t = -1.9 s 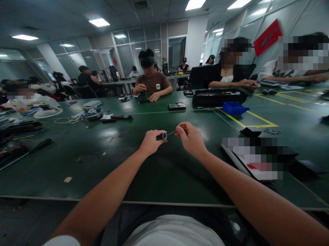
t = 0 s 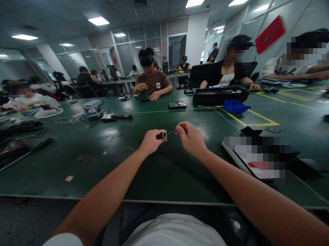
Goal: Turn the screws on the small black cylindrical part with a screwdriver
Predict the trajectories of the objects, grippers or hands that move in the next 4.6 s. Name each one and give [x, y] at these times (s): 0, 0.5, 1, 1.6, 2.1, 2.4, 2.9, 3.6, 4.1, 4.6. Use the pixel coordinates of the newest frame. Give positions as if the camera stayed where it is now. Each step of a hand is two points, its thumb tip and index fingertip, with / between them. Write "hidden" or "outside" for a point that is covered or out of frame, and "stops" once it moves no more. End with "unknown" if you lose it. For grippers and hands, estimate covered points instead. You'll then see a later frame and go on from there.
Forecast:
black cylindrical part with silver rim: [162, 135] [162, 135] [162, 134] [162, 135] [161, 135] [161, 135] [162, 134] [163, 136] [163, 136] [157, 128]
small round metal insert: hidden hidden hidden hidden hidden hidden hidden hidden [166, 137] [175, 143]
left hand: [166, 140]/[167, 131] [166, 139]/[166, 131] [166, 139]/[166, 130] [165, 139]/[166, 130] [166, 139]/[166, 131] [165, 139]/[166, 131] [166, 139]/[167, 130] [166, 140]/[166, 132] [167, 141]/[166, 133] [163, 130]/[162, 125]

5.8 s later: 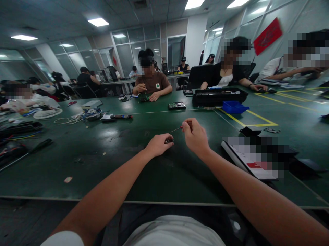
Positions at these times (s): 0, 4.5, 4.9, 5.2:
small red-handled screwdriver: [179, 128] [177, 129] [177, 134] [178, 134]
black cylindrical part with silver rim: [166, 141] hidden [113, 136] [158, 135]
right hand: [184, 123]/[183, 125] [182, 123]/[180, 126] [177, 124]/[179, 129] [179, 123]/[179, 130]

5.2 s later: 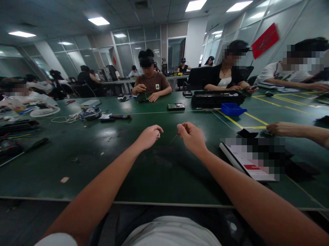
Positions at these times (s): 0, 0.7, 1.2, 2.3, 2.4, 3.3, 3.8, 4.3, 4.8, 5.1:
left hand: [158, 135]/[162, 133] [165, 142]/[167, 134] stops

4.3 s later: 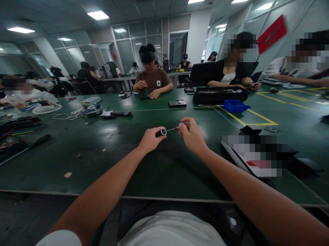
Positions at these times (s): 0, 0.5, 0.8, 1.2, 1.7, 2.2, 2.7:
small round metal insert: hidden hidden hidden hidden hidden [170, 137] [174, 145]
left hand: [166, 137]/[166, 129] [166, 137]/[167, 129] [166, 137]/[167, 129] [166, 137]/[167, 129] [167, 138]/[168, 130] [167, 138]/[167, 130] [162, 129]/[162, 123]
right hand: [180, 123]/[179, 123] [185, 119]/[183, 123] [181, 122]/[179, 125] [181, 122]/[179, 125] [184, 121]/[182, 123] [184, 121]/[183, 124] [187, 119]/[185, 122]

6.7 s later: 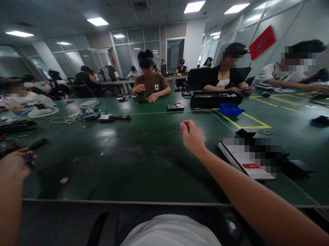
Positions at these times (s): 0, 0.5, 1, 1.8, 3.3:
black cylindrical part with silver rim: hidden hidden hidden [149, 133] [162, 138]

